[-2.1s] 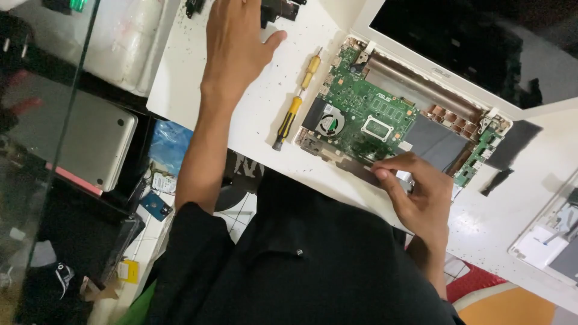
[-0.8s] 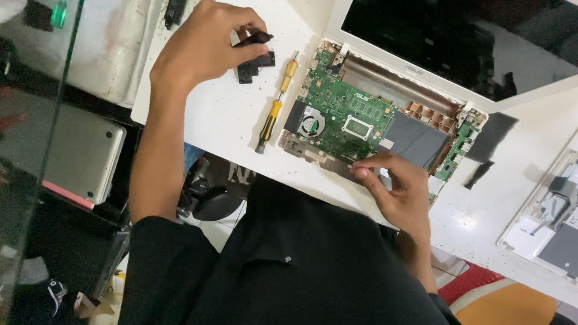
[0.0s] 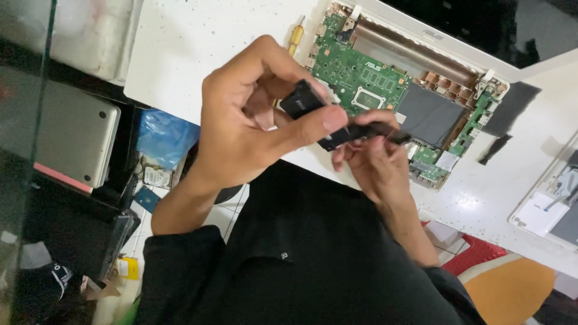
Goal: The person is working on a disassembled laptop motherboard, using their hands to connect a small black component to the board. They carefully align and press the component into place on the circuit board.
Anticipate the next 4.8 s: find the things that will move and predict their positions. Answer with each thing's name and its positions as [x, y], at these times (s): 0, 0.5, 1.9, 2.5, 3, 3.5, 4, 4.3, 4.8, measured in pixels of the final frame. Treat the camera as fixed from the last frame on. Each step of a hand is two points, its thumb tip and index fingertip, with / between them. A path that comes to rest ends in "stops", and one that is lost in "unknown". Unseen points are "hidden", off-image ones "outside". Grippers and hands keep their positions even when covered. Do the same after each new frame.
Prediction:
small black rectangular speaker module: [305, 102] [365, 122] [324, 101] [308, 107] [311, 110] [310, 111] stops
long black angular speaker module: [366, 133] [478, 152] [434, 139] [401, 141] [403, 141] [398, 142] [397, 142] stops
left hand: [336, 120]/[314, 95] [353, 131]/[352, 117] [309, 102]/[306, 89] [300, 104]/[297, 87] [302, 107]/[297, 92] [299, 109]/[296, 101] [299, 113]/[296, 104] [297, 112]/[288, 101] [300, 108]/[299, 96]
right hand: [374, 141]/[360, 126] [474, 148]/[466, 141] [425, 132]/[425, 132] [388, 137]/[389, 137] [391, 138]/[391, 138] [385, 139]/[385, 140] [384, 138]/[386, 140] [380, 137]/[383, 137] [380, 138]/[381, 137]

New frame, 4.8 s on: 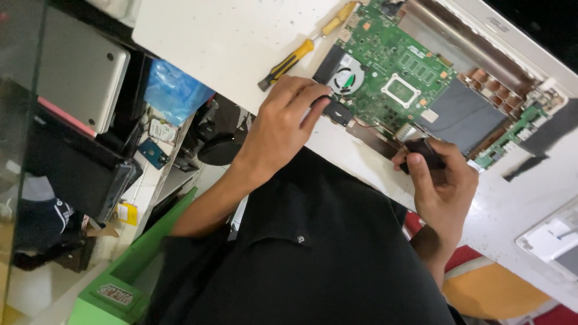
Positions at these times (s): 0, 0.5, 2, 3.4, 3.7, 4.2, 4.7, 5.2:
small black rectangular speaker module: [336, 111] [349, 115] [360, 113] [361, 112] [350, 112] [332, 107] [327, 104] [326, 106]
long black angular speaker module: [424, 153] [431, 161] [438, 163] [445, 168] [417, 155] [358, 121] [353, 112] [356, 115]
left hand: [328, 102]/[329, 88] [331, 95]/[341, 95] [328, 118]/[356, 93] [342, 105]/[356, 95] [335, 104]/[349, 91] [324, 112]/[330, 97] [322, 113]/[329, 92] [319, 110]/[333, 94]
right hand: [415, 154]/[415, 151] [417, 159]/[417, 153] [425, 168]/[425, 147] [427, 164]/[431, 152] [396, 138]/[408, 138] [345, 98]/[353, 98] [341, 99]/[341, 99] [339, 104]/[342, 103]

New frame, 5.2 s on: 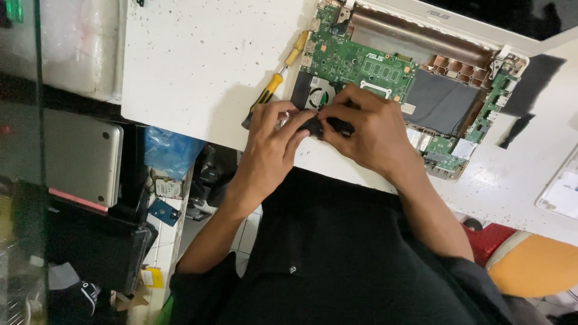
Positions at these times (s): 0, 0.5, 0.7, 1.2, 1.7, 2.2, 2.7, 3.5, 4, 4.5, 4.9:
small black rectangular speaker module: [312, 125] [309, 123] [311, 125] [308, 125] [301, 115] [319, 113] [316, 118] [310, 115] [312, 115] [315, 115] [310, 113]
long black angular speaker module: [340, 125] [343, 129] [344, 132] [338, 128] [330, 121] [338, 119] [369, 128] [408, 134] [398, 140] [409, 138] [390, 143]
left hand: [307, 131]/[315, 114] [309, 129]/[313, 111] [306, 132]/[314, 117] [312, 123]/[306, 116] [303, 110]/[300, 106] [299, 103]/[299, 103] [298, 104]/[296, 104] [302, 92]/[300, 87] [307, 115]/[313, 109] [297, 125]/[304, 124] [293, 110]/[298, 107]
right hand: [322, 121]/[325, 119] [325, 120]/[323, 120] [324, 123]/[322, 122] [321, 122]/[318, 115] [317, 124]/[318, 103] [336, 125]/[330, 104] [355, 137]/[355, 116] [404, 135]/[410, 116] [395, 145]/[399, 125] [408, 141]/[406, 122] [387, 144]/[379, 128]

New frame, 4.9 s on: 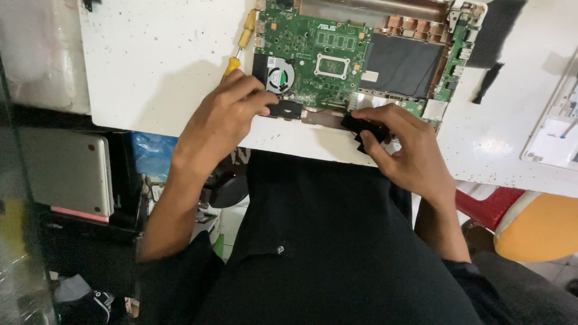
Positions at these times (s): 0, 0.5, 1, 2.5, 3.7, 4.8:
small black rectangular speaker module: [284, 109] [272, 108] [275, 111] hidden [265, 119] [265, 119]
long black angular speaker module: [366, 129] [358, 126] [358, 132] [333, 126] [393, 122] [395, 125]
silver flat ribbon cable: [368, 102] [368, 102] [368, 102] [368, 102] [437, 119] [432, 118]
left hand: [265, 108]/[270, 105] [245, 84]/[253, 75] [273, 143]/[282, 113] [331, 126]/[333, 103] [377, 121]/[383, 108] [379, 124]/[383, 109]
right hand: [363, 131]/[352, 115] [356, 130]/[348, 112] [355, 136]/[348, 121] [345, 119]/[353, 88] [439, 134]/[421, 128] [437, 129]/[419, 126]

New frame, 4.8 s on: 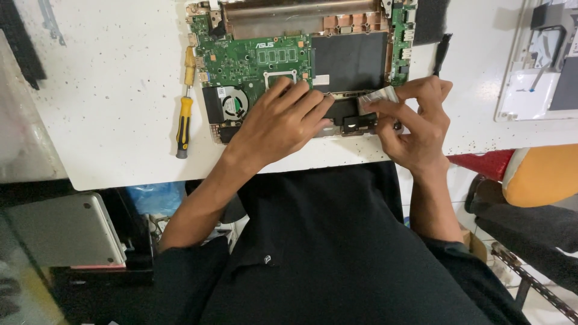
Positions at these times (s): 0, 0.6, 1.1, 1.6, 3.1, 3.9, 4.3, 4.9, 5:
long black angular speaker module: [345, 114] [345, 116] [324, 113] [315, 111] [336, 124] [344, 127] [345, 131] [328, 122] [328, 124]
silver flat ribbon cable: [377, 100] [372, 102] [344, 105] [332, 108] [318, 110] [337, 110] [364, 104] [352, 100] [345, 103]
left hand: [330, 117]/[329, 101] [328, 117]/[328, 104] [297, 127]/[301, 114] [299, 131]/[303, 119] [279, 124]/[279, 129] [319, 127]/[336, 114] [326, 113]/[358, 103] [317, 113]/[335, 108] [324, 124]/[328, 114]
right hand: [389, 108]/[369, 109] [378, 113]/[361, 114] [343, 119]/[335, 123] [328, 123]/[311, 116] [338, 126]/[328, 132] [343, 131]/[340, 137] [421, 97]/[404, 96] [336, 135]/[327, 126] [332, 137]/[326, 130]

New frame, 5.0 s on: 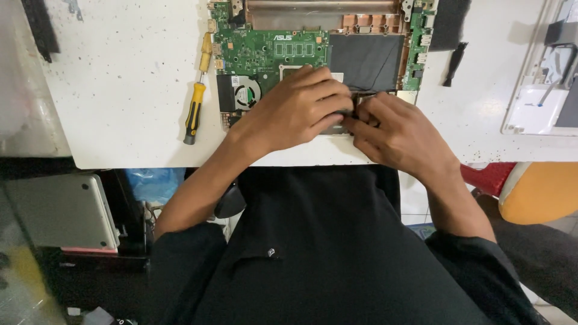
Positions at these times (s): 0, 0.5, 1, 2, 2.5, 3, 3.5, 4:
long black angular speaker module: [349, 116] [339, 114] [342, 104] [365, 122] [367, 110] [363, 107] stops
left hand: [345, 116]/[350, 105] [330, 117]/[320, 124] [329, 115]/[325, 119] [345, 125]/[343, 125] [353, 126]/[342, 115] [347, 117]/[338, 112] [346, 115]/[337, 110] [346, 112]/[337, 108]
right hand: [350, 130]/[345, 122] [349, 132]/[348, 131] [352, 126]/[352, 125] outside unknown

